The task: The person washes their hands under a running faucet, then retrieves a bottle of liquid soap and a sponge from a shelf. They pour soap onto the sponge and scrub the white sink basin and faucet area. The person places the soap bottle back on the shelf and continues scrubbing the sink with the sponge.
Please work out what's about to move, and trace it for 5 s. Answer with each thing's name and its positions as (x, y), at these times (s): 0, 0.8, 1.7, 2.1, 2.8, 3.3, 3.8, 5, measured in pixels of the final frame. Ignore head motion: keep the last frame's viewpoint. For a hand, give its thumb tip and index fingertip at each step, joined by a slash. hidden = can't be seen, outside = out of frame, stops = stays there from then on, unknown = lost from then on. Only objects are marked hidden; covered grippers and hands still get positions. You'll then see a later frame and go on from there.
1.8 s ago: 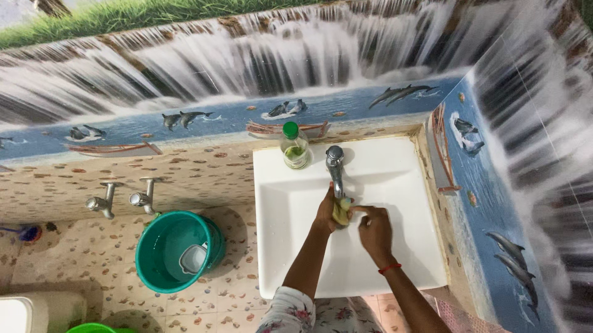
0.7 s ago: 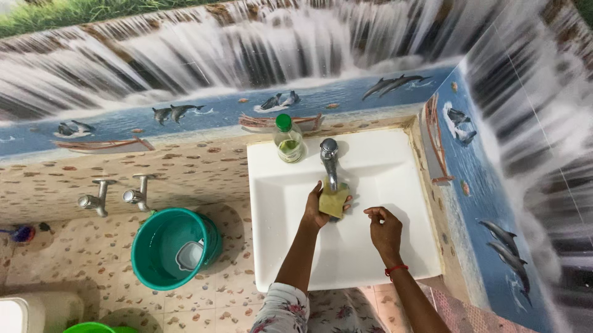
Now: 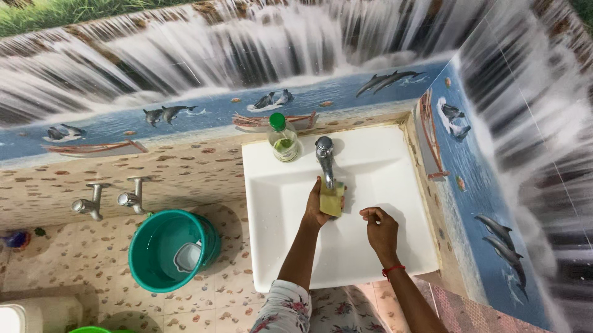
yellow and green sponge: (332, 199) (334, 201) (331, 202) (327, 207) (326, 204) (371, 189) (367, 129) (279, 157)
left hand: (317, 178)/(336, 183) (317, 181)/(337, 183) (315, 193)/(318, 183) (337, 158)/(327, 146) (332, 157)/(332, 152) (316, 184)/(314, 175) (312, 193)/(312, 193) (289, 195)/(291, 193)
right hand: (371, 213)/(362, 214) (370, 213)/(360, 214) (343, 189)/(331, 190) (330, 199)/(329, 188) (332, 192)/(329, 186) (387, 156)/(380, 173) (388, 87)/(393, 99) (313, 107)/(315, 118)

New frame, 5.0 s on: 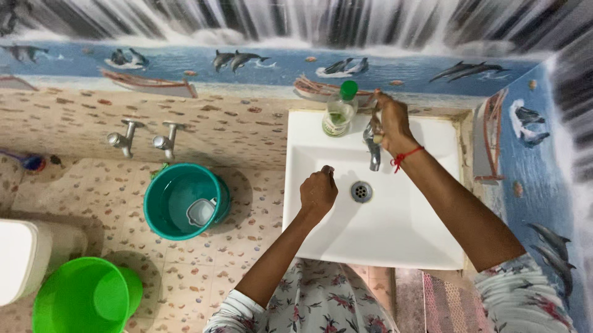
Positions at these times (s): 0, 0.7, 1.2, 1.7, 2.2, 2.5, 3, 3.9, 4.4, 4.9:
yellow and green sponge: (377, 125) (453, 131) (438, 167) (403, 221) stops
clear soap bottle with green cap: (340, 111) (340, 111) (340, 111) (347, 107) (361, 159) (371, 166) (378, 175) (392, 176) (367, 163) (415, 172)
left hand: (329, 174)/(330, 173) (338, 174)/(337, 169) (342, 172)/(344, 164) (354, 105)/(345, 83) (368, 126)/(370, 109) (373, 135)/(379, 119) (367, 158)/(372, 136) (395, 196)/(380, 154) (370, 181)/(359, 143) (413, 173)/(394, 155)
right hand: (378, 91)/(377, 103) (456, 98)/(457, 114) (411, 158)/(418, 165) (394, 199)/(408, 184) (361, 181)/(379, 141) (358, 185)/(366, 151) (370, 198)/(372, 160) (367, 184)/(407, 160) (349, 187)/(382, 158) (409, 189)/(431, 148)

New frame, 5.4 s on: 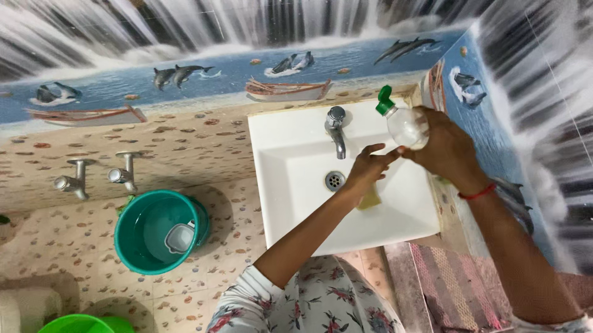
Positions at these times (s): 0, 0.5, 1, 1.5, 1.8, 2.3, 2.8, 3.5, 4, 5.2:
clear soap bottle with green cap: (417, 134) (429, 130) (441, 125) (441, 121) (445, 115) (448, 112) (452, 98) (420, 89) (389, 87) (339, 118)
left hand: (400, 151)/(380, 149) (379, 162)/(367, 161) (380, 165)/(369, 164) (376, 169)/(365, 170) (372, 169)/(365, 172) (359, 177)/(363, 172) (357, 178)/(362, 174) (358, 176)/(360, 175) (350, 171)/(351, 172) (268, 160)/(268, 152)
right hand: (401, 154)/(419, 108) (416, 144)/(434, 99) (431, 138)/(447, 99) (435, 134)/(447, 105) (437, 129)/(455, 113) (441, 122)/(459, 104) (434, 115)/(448, 99) (408, 110)/(414, 79) (380, 108)/(373, 76) (335, 139)/(313, 105)

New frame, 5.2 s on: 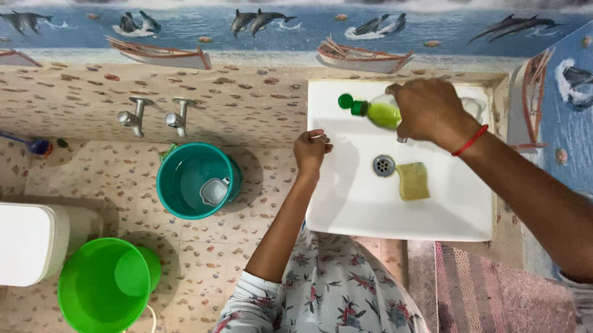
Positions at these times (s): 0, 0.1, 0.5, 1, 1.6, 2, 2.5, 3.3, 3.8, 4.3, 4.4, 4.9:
clear soap bottle with green cap: (417, 112) (414, 122) (403, 133) (407, 123) (420, 189) (452, 206) (501, 210) (534, 147) (515, 146) (510, 153) (506, 150) (466, 136)
left hand: (321, 142)/(323, 134) (315, 137)/(318, 131) (307, 130)/(310, 127) (308, 130)/(311, 127) (314, 136)/(317, 132) (329, 140)/(332, 137) (336, 144)/(339, 142) (335, 148)/(338, 146) (334, 148)/(337, 146) (337, 148)/(340, 147) (340, 149)/(343, 147) (344, 152)/(347, 148)
right hand: (407, 132)/(391, 93) (405, 141)/(386, 103) (399, 151)/(376, 114) (399, 143)/(380, 104) (417, 207)/(386, 176) (449, 221)/(420, 194) (491, 222)/(485, 211) (501, 147)/(518, 142) (486, 160)/(501, 145) (483, 166)/(496, 145) (479, 162)/(490, 138) (448, 145)/(442, 121)

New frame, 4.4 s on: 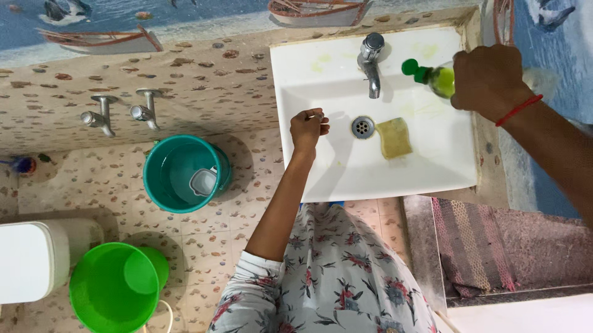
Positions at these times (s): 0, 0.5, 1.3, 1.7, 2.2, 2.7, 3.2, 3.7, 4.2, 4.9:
clear soap bottle with green cap: (486, 82) (440, 73) (468, 18) (465, 22) (467, 48) (460, 50) (396, 19) (424, 6) (533, 17) (539, 81)
left hand: (318, 114)/(322, 112) (323, 116)/(325, 111) (329, 116)/(331, 114) (331, 115)/(332, 113) (332, 117)/(334, 114) (334, 116)/(335, 113) (339, 119)/(339, 115) (343, 122)/(344, 118) (353, 117)/(354, 113) (364, 115)/(364, 111)
right hand: (461, 101)/(469, 72) (423, 86)/(414, 62) (446, 33)/(446, 21) (442, 32)/(440, 25) (442, 58)/(432, 45) (435, 62)/(426, 45) (387, 28)/(379, 20) (402, 23)/(403, 8) (502, 37)/(509, 26) (490, 107)/(511, 91)

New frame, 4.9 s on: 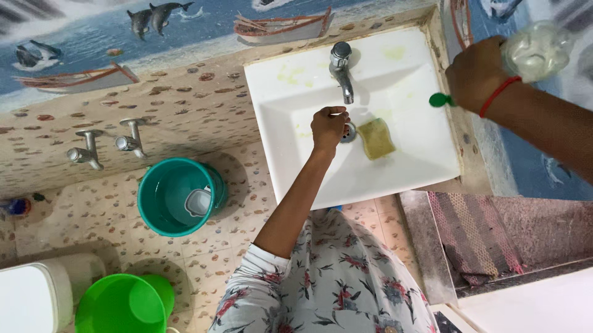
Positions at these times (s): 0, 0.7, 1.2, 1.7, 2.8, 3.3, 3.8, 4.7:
clear soap bottle with green cap: (508, 67) (409, 136) (335, 134) (316, 90) (308, 12) (363, 45) (384, 125) (469, 120)
left hand: (344, 114)/(345, 111) (323, 97)/(325, 96) (297, 82)/(298, 82) (278, 66)/(281, 64) (241, 43)/(239, 37) (261, 41)/(258, 36) (276, 57)/(274, 52) (320, 92)/(319, 88)
right hand: (465, 96)/(483, 78) (406, 158)/(403, 152) (337, 145)/(324, 134) (310, 100)/(304, 97) (288, 28)/(282, 17) (341, 67)/(338, 58) (364, 140)/(361, 131) (454, 132)/(438, 115)

